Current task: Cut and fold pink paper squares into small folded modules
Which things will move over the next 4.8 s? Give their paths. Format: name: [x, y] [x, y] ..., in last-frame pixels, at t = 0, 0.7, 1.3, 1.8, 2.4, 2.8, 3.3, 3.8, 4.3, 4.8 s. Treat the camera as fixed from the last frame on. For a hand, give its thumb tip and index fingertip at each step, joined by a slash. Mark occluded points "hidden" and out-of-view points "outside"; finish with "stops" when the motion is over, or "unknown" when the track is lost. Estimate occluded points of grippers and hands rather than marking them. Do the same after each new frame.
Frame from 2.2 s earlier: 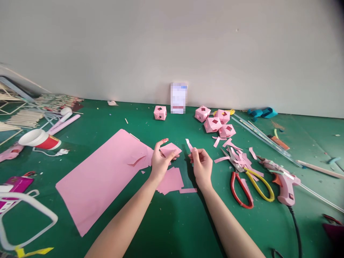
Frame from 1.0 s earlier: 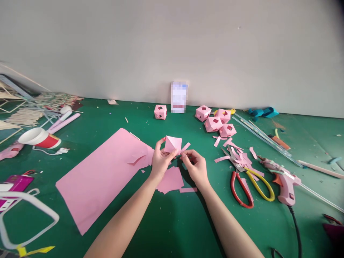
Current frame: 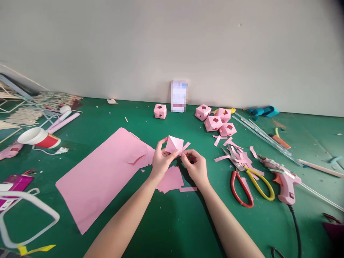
pink folded paper module: [174, 145] [170, 144] [173, 145] [173, 144] [173, 144] [177, 148] [178, 153] [180, 154] stops
left hand: [179, 149]/[168, 139] [176, 147]/[166, 139] [178, 149]/[168, 140] [178, 149]/[168, 140] [178, 149]/[169, 140] [178, 148]/[176, 145] [174, 150]/[178, 150] [173, 147]/[173, 140] [181, 150]/[179, 144] [178, 148]/[172, 140]
right hand: [182, 153]/[181, 156] [184, 153]/[184, 157] [183, 152]/[182, 155] [184, 151]/[183, 155] [185, 150]/[185, 153] [188, 149]/[187, 147] [174, 160]/[176, 147] [175, 157]/[177, 151] [178, 155]/[181, 151] [176, 157]/[178, 151]

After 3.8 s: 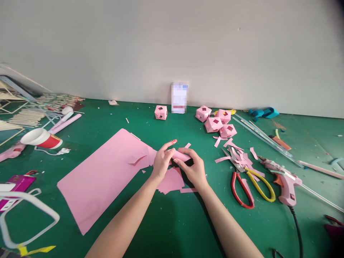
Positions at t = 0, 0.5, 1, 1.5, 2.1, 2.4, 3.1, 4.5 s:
pink folded paper module: [180, 156] [182, 154] [181, 156] [180, 157] [182, 149] [183, 149] [183, 150] [185, 152]
left hand: [174, 148]/[174, 141] [181, 151]/[179, 145] [178, 149]/[173, 141] [177, 148]/[171, 140] [175, 146]/[173, 143] [180, 150]/[174, 143] [176, 148]/[170, 140] [180, 150]/[175, 144]
right hand: [175, 158]/[178, 152] [179, 156]/[181, 152] [176, 158]/[179, 152] [180, 155]/[178, 153] [184, 152]/[183, 150] [185, 152]/[184, 150] [184, 152]/[181, 155] [192, 149]/[185, 152]

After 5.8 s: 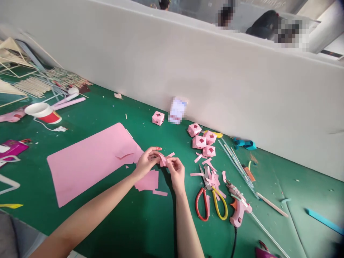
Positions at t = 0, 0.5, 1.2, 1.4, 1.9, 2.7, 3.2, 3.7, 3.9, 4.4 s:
pink folded paper module: [162, 159] [171, 157] [166, 197] [145, 198] [149, 201] [158, 185] [158, 187] [158, 189] [159, 189] [162, 190]
left hand: [163, 156]/[161, 150] [122, 132]/[128, 129] [115, 152]/[124, 151] [102, 149]/[108, 149] [122, 158]/[125, 148] [151, 190]/[156, 183] [156, 185]/[156, 176] [159, 188]/[160, 175] [159, 189]/[160, 177] [160, 187]/[160, 178]
right hand: [169, 159]/[167, 160] [173, 159]/[175, 157] [167, 196]/[160, 181] [148, 198]/[146, 187] [153, 197]/[154, 194] [162, 184]/[168, 174] [164, 182]/[165, 181] [161, 183]/[160, 188] [161, 183]/[160, 189] [170, 180]/[165, 184]

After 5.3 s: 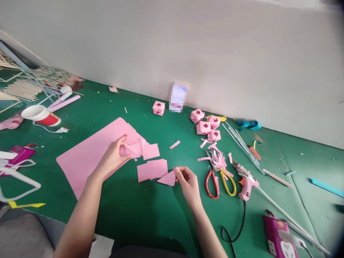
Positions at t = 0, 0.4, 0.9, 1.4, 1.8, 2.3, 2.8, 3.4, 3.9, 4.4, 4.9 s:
pink folded paper module: [168, 178] [173, 164] [175, 144] [180, 138] [184, 139] [174, 134] [173, 132] [172, 134] [172, 134] [171, 136] [178, 133]
second pink folded paper module: [131, 150] [135, 144] [170, 140] [178, 138] [182, 140] [174, 134] [173, 133] [172, 135] [173, 135] [172, 137] [178, 134]
third pink folded paper module: [143, 145] [143, 145] [143, 145] [143, 145] [143, 145] [143, 145] [143, 145] [143, 145] [143, 145] [141, 147] [158, 133]
left hand: [133, 154]/[126, 136] [140, 138]/[137, 123] [176, 128]/[172, 117] [181, 129]/[180, 124] [183, 134]/[179, 123] [175, 128]/[170, 118] [173, 129]/[168, 117] [173, 130]/[170, 119] [145, 133]/[144, 124] [142, 142]/[147, 134] [157, 126]/[154, 116]
right hand: [176, 168]/[173, 172] [180, 154]/[177, 157] [179, 130]/[178, 130] [187, 127]/[188, 127] [190, 127]/[186, 128] [174, 133]/[175, 122] [167, 142]/[175, 118] [165, 144]/[173, 122] [178, 135]/[175, 136] [177, 137]/[174, 137] [182, 134]/[182, 131]

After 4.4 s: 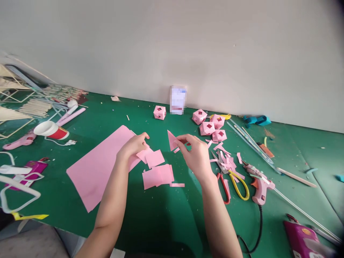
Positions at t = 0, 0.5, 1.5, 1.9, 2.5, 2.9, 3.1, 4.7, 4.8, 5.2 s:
pink folded paper module: [173, 140] [179, 137] [177, 138] [176, 137] [169, 137] [172, 136] [172, 136] [162, 136] stops
second pink folded paper module: [173, 142] [179, 139] [177, 139] [176, 138] [169, 139] [172, 138] [172, 138] [162, 137] stops
third pink folded paper module: [144, 153] [158, 139] [169, 138] [172, 138] [168, 139] [171, 138] [171, 138] [162, 138] stops
small pink paper square: [155, 159] [155, 159] [155, 159] [155, 159] [155, 159] [155, 159] [155, 159] [155, 159] [155, 159] [167, 155]
left hand: [145, 148]/[150, 140] [157, 132]/[154, 122] [172, 127]/[175, 125] [174, 129]/[176, 126] [171, 129]/[169, 125] [173, 131]/[171, 125] [172, 132]/[171, 126] [160, 137]/[161, 123] [159, 138]/[162, 125] [162, 158]/[170, 138]
right hand: [179, 141]/[175, 142] [184, 138]/[184, 135] [183, 135]/[182, 134] [183, 136]/[182, 135] [169, 145]/[173, 129] [170, 143]/[173, 128] [171, 142]/[174, 129] unknown

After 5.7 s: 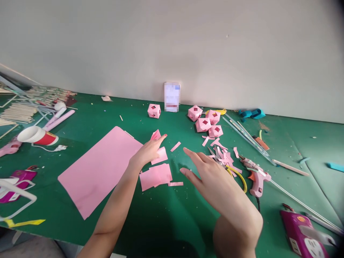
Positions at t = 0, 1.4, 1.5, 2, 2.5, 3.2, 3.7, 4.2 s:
small pink paper square: [160, 156] [169, 148] [171, 149] [166, 143] [167, 147] [172, 143] [172, 144] [170, 143]
left hand: [158, 155]/[167, 136] [172, 139]/[170, 128] [173, 140]/[171, 129] [171, 138]/[169, 126] [173, 143]/[172, 128] [165, 135]/[164, 123] [169, 140]/[163, 125] [168, 137]/[159, 124]
right hand: [185, 167]/[183, 149] [189, 147]/[185, 147] [187, 148]/[186, 150] [172, 155]/[169, 153] [173, 146]/[176, 147] [173, 145]/[177, 143] [170, 146]/[179, 145] [176, 140]/[178, 145]

